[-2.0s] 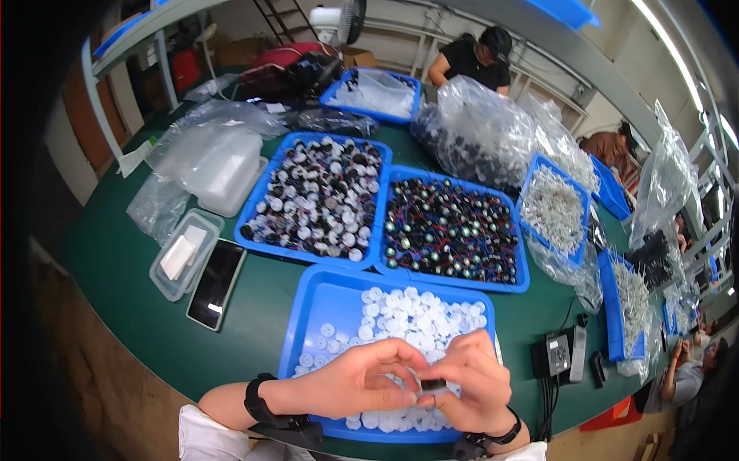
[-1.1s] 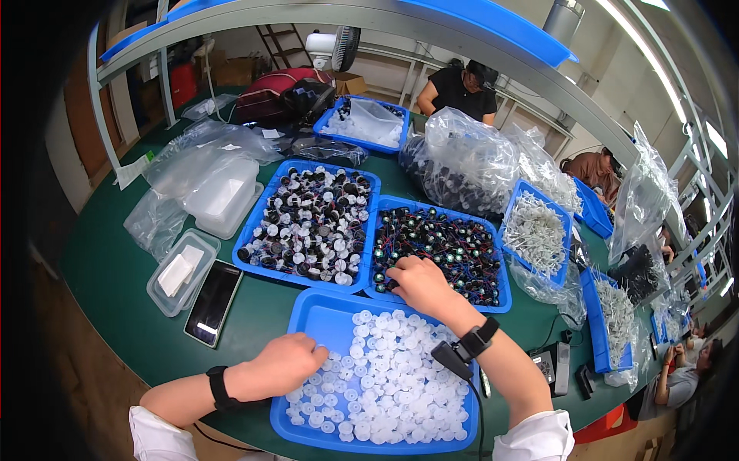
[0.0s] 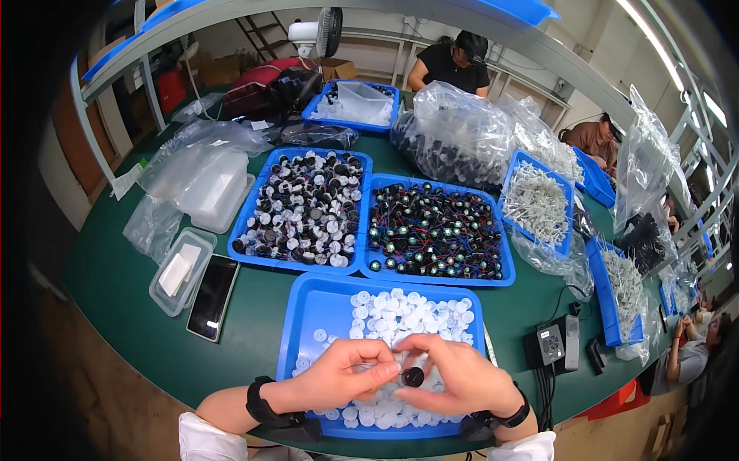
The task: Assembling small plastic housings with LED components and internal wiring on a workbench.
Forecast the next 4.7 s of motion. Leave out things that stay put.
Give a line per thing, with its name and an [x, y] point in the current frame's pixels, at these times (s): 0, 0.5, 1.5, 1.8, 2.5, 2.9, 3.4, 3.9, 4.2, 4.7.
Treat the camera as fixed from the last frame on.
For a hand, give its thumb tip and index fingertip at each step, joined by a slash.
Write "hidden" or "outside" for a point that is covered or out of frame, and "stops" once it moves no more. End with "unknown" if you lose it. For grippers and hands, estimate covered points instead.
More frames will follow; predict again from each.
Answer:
black LED component with red and blue wires: [412, 377] [424, 373] [448, 366] [440, 368] [437, 371] [415, 366] [406, 365] stops
translucent white round plastic cap: hidden [348, 356] [372, 338] [376, 348] [379, 343] [379, 344] [381, 345] [386, 354] [386, 354] [389, 360]
left hand: [394, 366]/[393, 380] [379, 365]/[382, 366] [372, 340]/[396, 327] [372, 360]/[390, 343] [373, 355]/[386, 328] [374, 348]/[387, 332] [371, 341]/[389, 334] [371, 351]/[391, 340] [373, 348]/[393, 342] [380, 356]/[397, 350]
right hand: [400, 391]/[398, 342] [401, 371]/[401, 357] [432, 360]/[435, 354] [430, 369]/[432, 359] [428, 367]/[428, 357] [427, 371]/[427, 359] [429, 381]/[420, 362] [432, 389]/[416, 362] [428, 382]/[418, 365] [435, 389]/[418, 363]

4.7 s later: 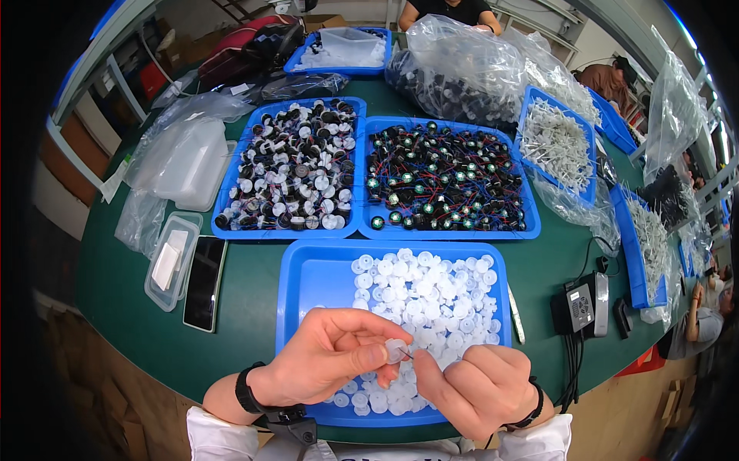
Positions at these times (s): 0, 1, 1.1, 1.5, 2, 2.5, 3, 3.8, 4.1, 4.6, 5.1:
black LED component with red and blue wires: [410, 356] [413, 352] [414, 351] [415, 350] hidden hidden hidden hidden [387, 347] [392, 354] [395, 360]
translucent white round plastic cap: [395, 350] [399, 356] [398, 353] [394, 347] [396, 353] [397, 351] [396, 348] [387, 344] [401, 356] [407, 354] [407, 366]
left hand: [382, 349]/[406, 335] [388, 357]/[406, 342] [386, 355]/[404, 340] [380, 347]/[399, 334] [383, 359]/[402, 335] [384, 357]/[401, 337] [380, 356]/[397, 331] [382, 349]/[385, 335] [387, 347]/[392, 316] [384, 368]/[400, 333] [393, 376]/[400, 340]
right hand: [453, 381]/[431, 355] [434, 369]/[427, 350] [425, 361]/[426, 336] [436, 359]/[434, 341] [432, 360]/[427, 345] [427, 360]/[423, 345] [423, 358]/[424, 345] [413, 340]/[414, 336] [424, 342]/[427, 333] [425, 352]/[419, 343] [415, 362]/[419, 350]

